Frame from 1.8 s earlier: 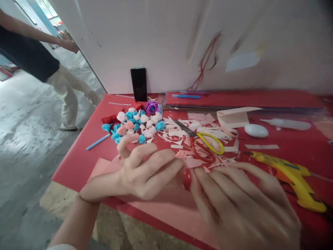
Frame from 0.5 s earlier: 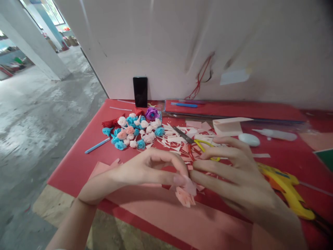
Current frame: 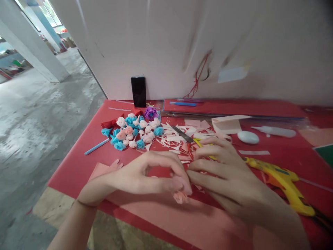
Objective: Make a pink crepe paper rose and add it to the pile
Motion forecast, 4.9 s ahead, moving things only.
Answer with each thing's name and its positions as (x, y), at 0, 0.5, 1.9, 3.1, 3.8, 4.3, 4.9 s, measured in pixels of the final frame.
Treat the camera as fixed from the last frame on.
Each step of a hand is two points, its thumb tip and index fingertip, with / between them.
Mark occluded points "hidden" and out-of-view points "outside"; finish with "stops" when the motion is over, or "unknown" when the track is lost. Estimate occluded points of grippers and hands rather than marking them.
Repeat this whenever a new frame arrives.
pink crepe paper rose: (180, 194) (177, 190) (184, 193) (203, 169) (184, 143) (183, 146) (181, 160)
left hand: (188, 189)/(190, 198) (187, 225)/(181, 197) (186, 187)/(188, 200) (183, 169)/(198, 167) (180, 148)/(184, 146) (184, 153)/(186, 162) (182, 167)/(181, 167)
right hand: (198, 169)/(187, 185) (200, 179)/(196, 200) (194, 169)/(189, 182) (189, 163)/(183, 171) (182, 145)/(181, 163) (182, 152)/(178, 168) (178, 166)/(174, 180)

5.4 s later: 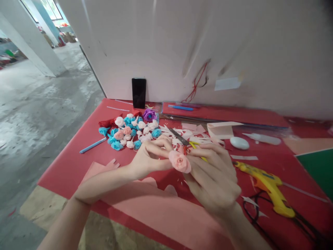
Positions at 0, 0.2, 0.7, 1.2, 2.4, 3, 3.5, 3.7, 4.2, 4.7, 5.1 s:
pink crepe paper rose: (180, 162) (182, 160) (197, 145) (215, 139) (210, 136) (229, 151) (230, 187) (225, 173) (195, 155) (211, 167) (192, 168)
pink crepe paper petal: hidden hidden hidden hidden hidden (165, 172) (173, 142) (174, 140) (173, 150) (186, 151) (193, 154)
left hand: (183, 166)/(182, 167) (184, 161)/(180, 168) (185, 156)/(188, 150) (172, 188)/(173, 184) (170, 188)/(168, 190) (159, 165)/(157, 169) (170, 144)/(168, 142) (175, 140)/(170, 146) (182, 143)/(181, 143) (189, 156)/(195, 155) (184, 160)/(201, 165)
right hand: (182, 157)/(179, 167) (180, 157)/(177, 163) (191, 148)/(186, 153) (208, 145)/(205, 157) (212, 143)/(204, 158) (217, 148)/(208, 153) (216, 170)/(198, 162) (208, 160)/(192, 162) (187, 156)/(175, 159) (195, 160)/(187, 163) (188, 160)/(180, 164)

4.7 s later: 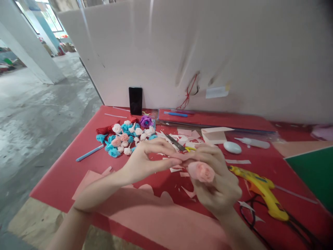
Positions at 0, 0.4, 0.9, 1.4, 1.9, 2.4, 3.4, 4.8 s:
pink crepe paper rose: (202, 172) (186, 174) (189, 169) (189, 168) (184, 149) (184, 148) (184, 151) (181, 151)
pink crepe paper petal: (180, 158) (186, 160) (186, 156) (186, 154) (182, 140) (184, 137) (184, 139) (178, 161)
left hand: (183, 162)/(187, 161) (178, 166)/(193, 171) (180, 166)/(191, 169) (185, 165)/(185, 173) (181, 154)/(183, 155) (183, 152)/(180, 156) (182, 154)/(182, 153) (183, 157)/(173, 153)
right hand: (189, 166)/(181, 169) (182, 166)/(175, 170) (184, 163)/(181, 176) (183, 161)/(179, 175) (176, 150)/(171, 159) (175, 151)/(178, 144) (179, 151)/(179, 154) (174, 159)/(174, 162)

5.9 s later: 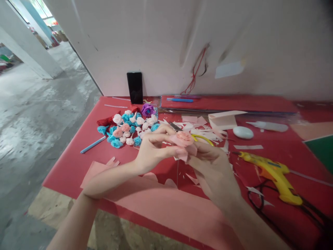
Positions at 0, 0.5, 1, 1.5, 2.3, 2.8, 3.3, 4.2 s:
pink crepe paper rose: (184, 140) (179, 141) (178, 140) (174, 159) (162, 170) (161, 179) (163, 176) (174, 152)
pink crepe paper petal: (182, 153) (184, 150) (186, 149) (188, 167) (175, 181) (175, 193) (174, 186) hidden
left hand: (191, 148)/(185, 150) (187, 147)/(178, 153) (189, 150)/(179, 152) (193, 173)/(176, 165) (198, 177)/(174, 182) (195, 202)/(167, 192) (200, 188)/(172, 185) (184, 159)/(178, 155)
right hand: (176, 153)/(184, 161) (176, 153)/(187, 164) (180, 152)/(182, 160) (184, 168)/(184, 178) (171, 177)/(174, 189) (174, 195)/(177, 196) (174, 189)/(175, 190) (188, 157)/(191, 181)

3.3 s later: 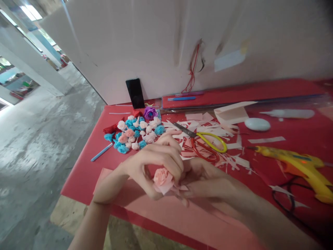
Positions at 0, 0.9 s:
pink crepe paper rose: (163, 179) (173, 154)
left hand: (201, 190)/(172, 188) (184, 161)/(177, 157)
right hand: (174, 192)/(176, 194) (187, 159)/(193, 183)

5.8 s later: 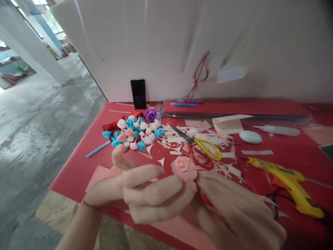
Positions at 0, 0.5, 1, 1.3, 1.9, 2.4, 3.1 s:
pink crepe paper rose: (184, 167) (193, 166) (211, 171) (201, 169) (201, 168) (199, 165) (197, 158)
right hand: (192, 179)/(176, 180) (194, 180)/(187, 189) (204, 168)/(190, 180) (195, 162)/(189, 172) (192, 160)/(188, 172) (192, 159)/(186, 171) (191, 157)/(189, 173)

